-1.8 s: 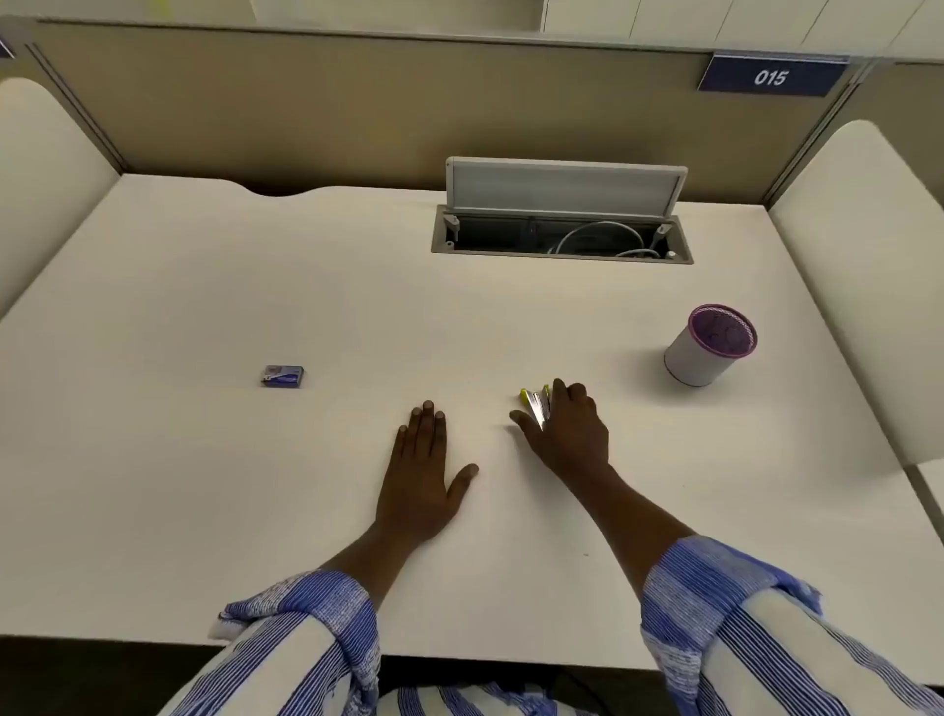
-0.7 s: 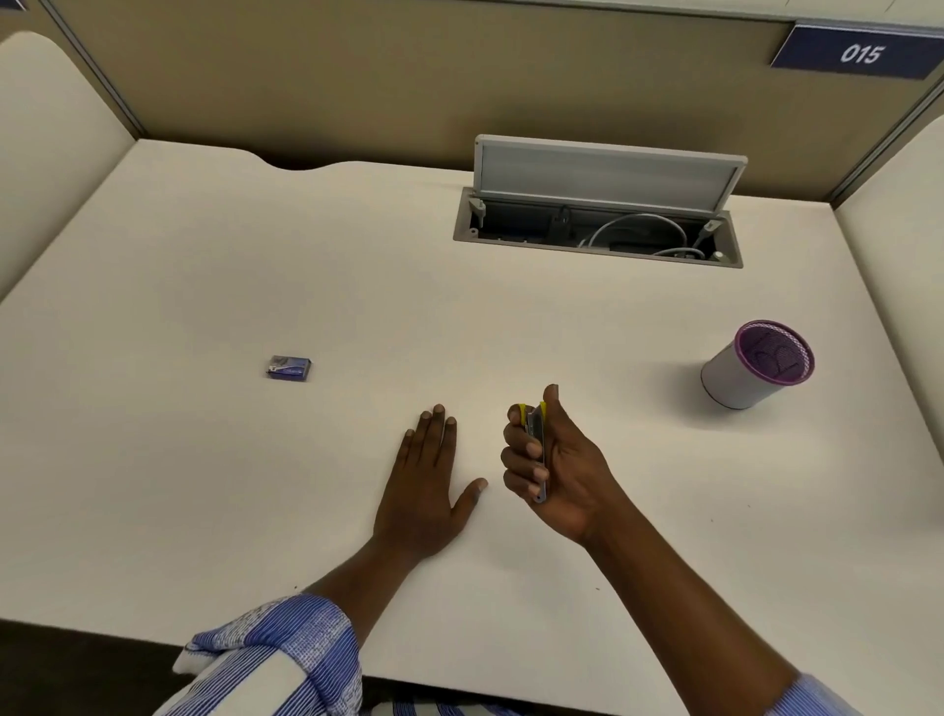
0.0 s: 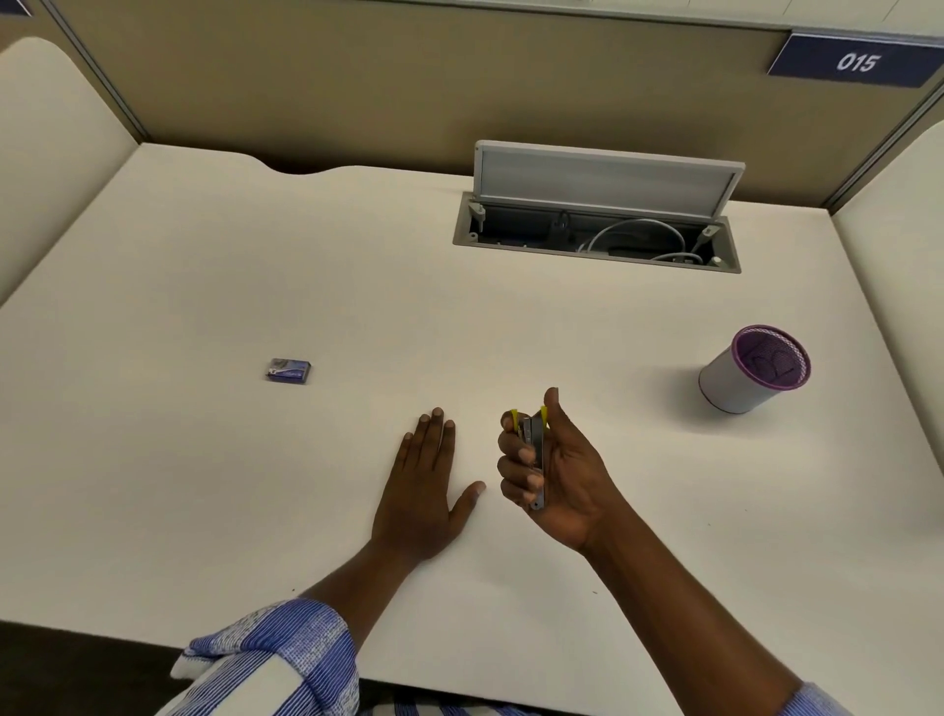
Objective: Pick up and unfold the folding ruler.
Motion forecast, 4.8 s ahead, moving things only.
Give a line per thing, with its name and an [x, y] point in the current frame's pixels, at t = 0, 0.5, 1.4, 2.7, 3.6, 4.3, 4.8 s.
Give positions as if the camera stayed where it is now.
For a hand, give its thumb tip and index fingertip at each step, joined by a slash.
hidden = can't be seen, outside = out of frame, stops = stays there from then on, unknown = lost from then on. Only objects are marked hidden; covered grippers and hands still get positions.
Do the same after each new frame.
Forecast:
yellow and silver stapler: [534, 450] [531, 455] [541, 424] [543, 461] [546, 455] [534, 484] [530, 493]
left hand: [476, 480]/[446, 423] [475, 481]/[446, 424] [476, 481]/[445, 423] [533, 427]/[537, 436] [560, 550]/[552, 538] [500, 389]/[511, 399] [508, 401]/[511, 408]
right hand: [544, 392]/[511, 432] [544, 392]/[509, 434] [511, 424]/[538, 420] [543, 424]/[523, 435] [545, 395]/[525, 378] [524, 418]/[510, 436] [520, 431]/[504, 447]

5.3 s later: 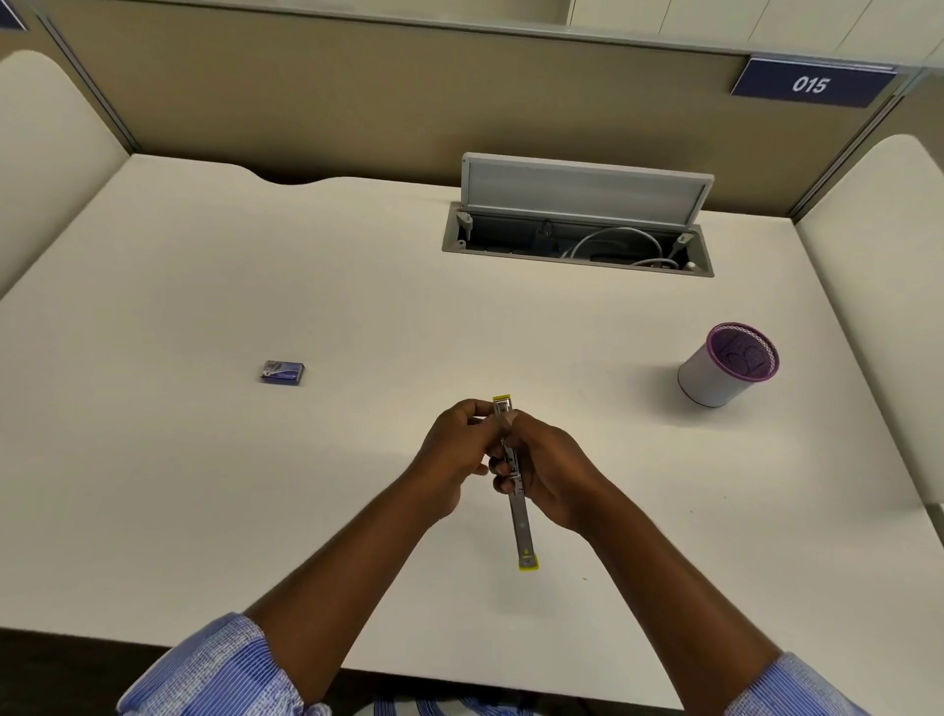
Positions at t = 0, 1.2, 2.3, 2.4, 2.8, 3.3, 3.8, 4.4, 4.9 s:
yellow and silver stapler: [515, 481] [505, 484] [505, 497] [505, 499] [502, 499] [500, 501] [476, 435] [485, 420] [492, 431]
left hand: [511, 415]/[508, 417] [507, 409]/[504, 416] [503, 435]/[518, 407] [504, 440]/[521, 408] [509, 448]/[522, 432] [483, 406]/[508, 428] [452, 399]/[498, 403] [448, 394]/[493, 406] [454, 394]/[505, 404]
right hand: [501, 422]/[487, 438] [499, 433]/[485, 453] [495, 438]/[498, 467] [497, 441]/[499, 468] [497, 457]/[493, 472] [480, 481]/[474, 457] [502, 464]/[469, 406] [486, 455]/[477, 393] [507, 451]/[482, 404]

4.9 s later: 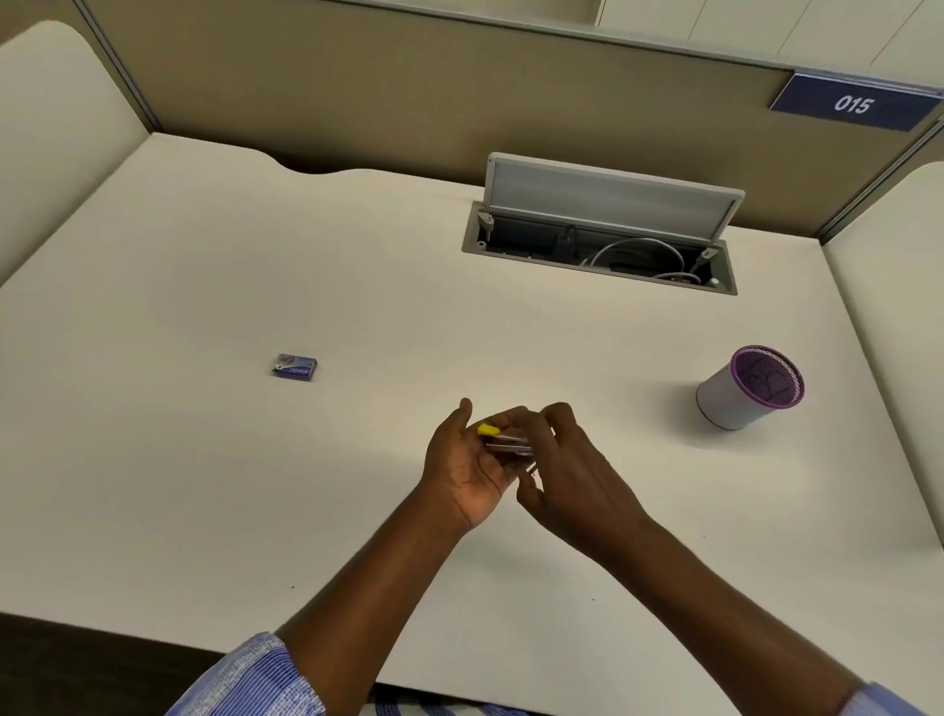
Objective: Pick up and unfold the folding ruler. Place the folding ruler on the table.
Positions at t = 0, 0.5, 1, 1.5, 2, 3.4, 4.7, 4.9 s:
yellow and silver stapler: [510, 443] [574, 460] [572, 479] [565, 491] stops
left hand: [472, 402]/[525, 417] [477, 399]/[528, 422] [468, 401]/[517, 428] [450, 390]/[518, 419] [439, 388]/[524, 411] [509, 467]/[476, 418] [357, 402]/[312, 378] [316, 384]/[269, 385]
right hand: [526, 466]/[503, 416] [547, 430]/[554, 417] [568, 431]/[548, 450] [551, 439]/[553, 447] [545, 458]/[532, 434] [782, 371]/[773, 364] [466, 478]/[468, 460] [452, 500]/[456, 471]

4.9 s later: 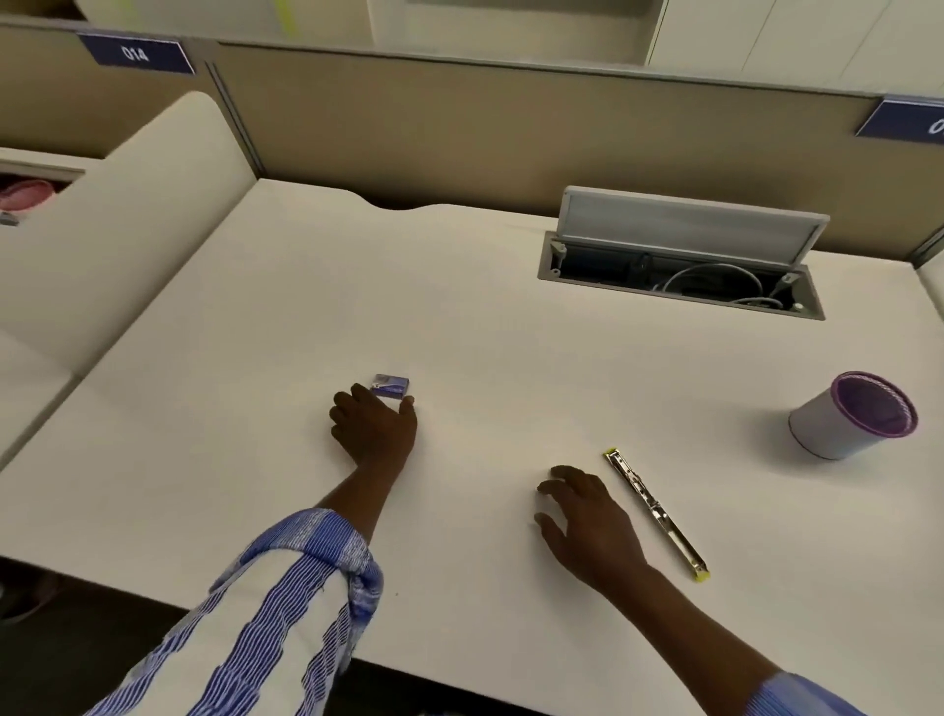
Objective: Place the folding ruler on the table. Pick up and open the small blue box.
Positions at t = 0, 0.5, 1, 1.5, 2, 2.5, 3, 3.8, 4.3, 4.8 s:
small blue staple box: [389, 385] [407, 383] [477, 437] [473, 451] [458, 446] [452, 450] [453, 454] stops
left hand: [408, 402]/[365, 402] [426, 391]/[393, 382] [500, 450]/[465, 429] [464, 442]/[452, 450] [445, 439]/[449, 447] [439, 441]/[443, 451] [439, 445]/[445, 453] [434, 450]/[440, 460] stops
right hand: [542, 518]/[543, 490] [530, 504]/[536, 480] [503, 442]/[496, 442] [496, 449]/[489, 444] [488, 449]/[489, 434] [499, 456]/[490, 447] [492, 462]/[497, 465] [494, 466]/[477, 456] [508, 448]/[488, 452] [515, 452]/[504, 462]

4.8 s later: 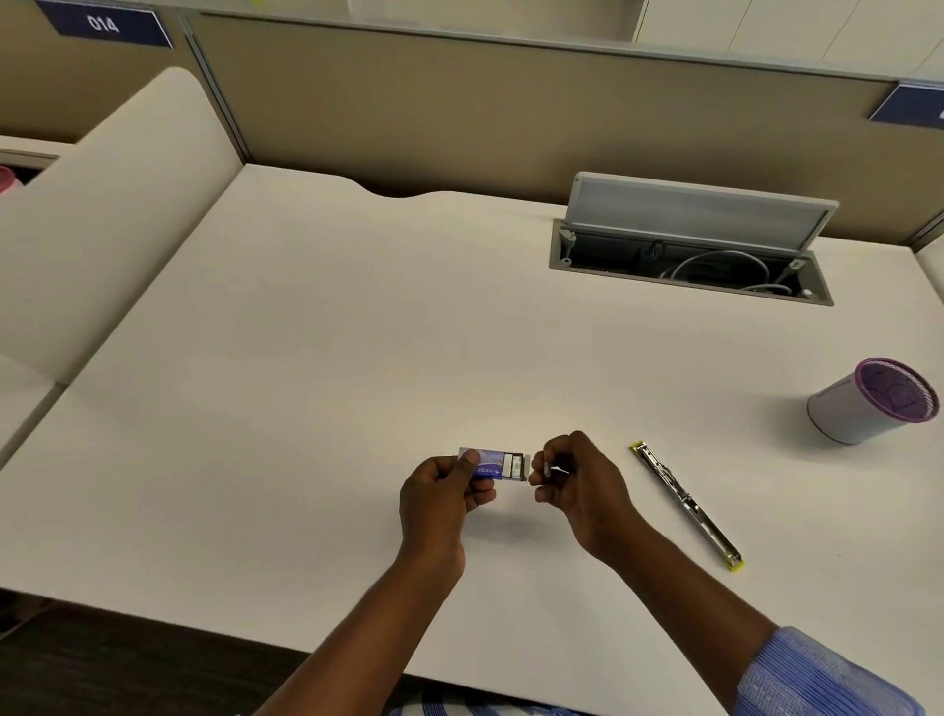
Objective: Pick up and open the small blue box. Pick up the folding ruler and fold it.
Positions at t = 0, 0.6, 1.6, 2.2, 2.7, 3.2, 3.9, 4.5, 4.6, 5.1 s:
yellow and silver stapler: [687, 505] [687, 505] [687, 505] [687, 505] [687, 505] [687, 505] [687, 501] [699, 518] [712, 525] [773, 579]
small blue staple box: [488, 464] [495, 456] [480, 435] [409, 349] stops
short strip of staples: [561, 471] hidden hidden [584, 517] [587, 507] [611, 508] [616, 530] hidden hidden hidden
left hand: [469, 453]/[473, 464] [480, 450]/[466, 444] [471, 427]/[457, 425] [402, 340]/[392, 341] [437, 352]/[421, 348] [606, 502]/[627, 492] [609, 532]/[631, 526] [641, 446]/[651, 478] [653, 446]/[660, 474] [722, 473]/[720, 513]
right hand: [553, 452]/[545, 464] [527, 460]/[526, 462] [531, 460]/[524, 465] [580, 502]/[558, 499] [596, 470]/[566, 483] [654, 447]/[601, 465] [673, 510]/[686, 486] [692, 520]/[704, 513] [705, 531]/[721, 522] [738, 485]/[737, 546]

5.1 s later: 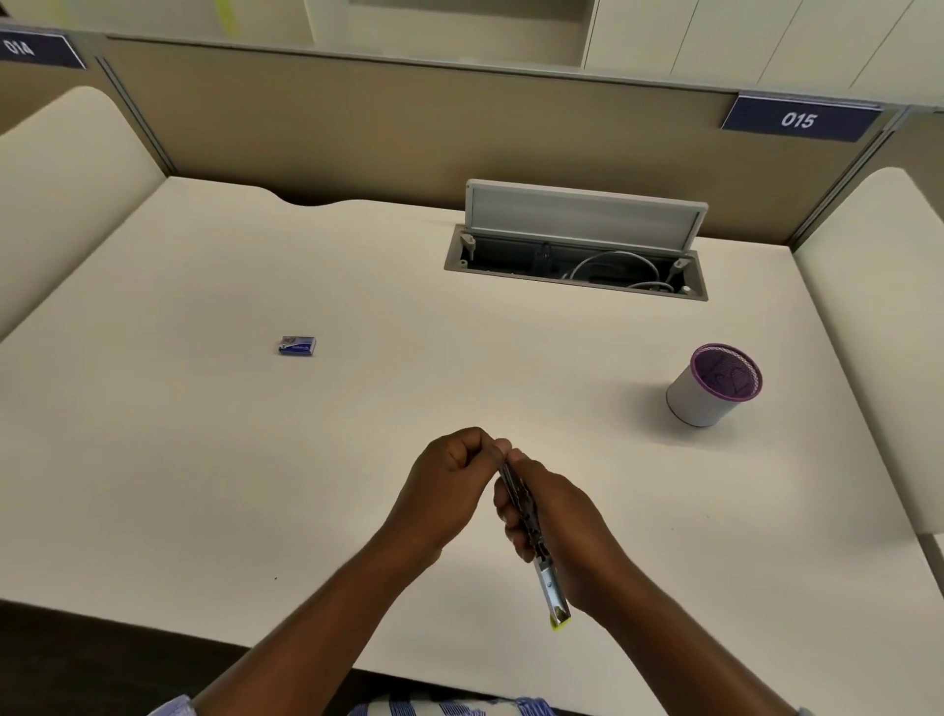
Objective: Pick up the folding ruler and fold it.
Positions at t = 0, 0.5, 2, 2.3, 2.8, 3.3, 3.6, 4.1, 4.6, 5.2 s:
yellow and silver stapler: [533, 534] [527, 554] [485, 535] [483, 531] [481, 531] [480, 529] [480, 530] [475, 537] [474, 544] [474, 549]
left hand: [503, 441]/[495, 477] [493, 446]/[478, 480] [477, 506]/[481, 506] [455, 499]/[483, 491] [408, 461]/[429, 454] [413, 457]/[422, 449] [421, 463]/[433, 457] [443, 466]/[457, 466] [453, 468]/[472, 471] [456, 476]/[475, 482]
right hand: [508, 450]/[497, 505] [499, 472]/[482, 509] [480, 462]/[447, 481] [469, 456]/[438, 465] [477, 474]/[436, 469] [480, 470]/[436, 466] [484, 464]/[434, 469] [480, 463]/[440, 478] [484, 468]/[442, 482] [484, 471]/[448, 488]

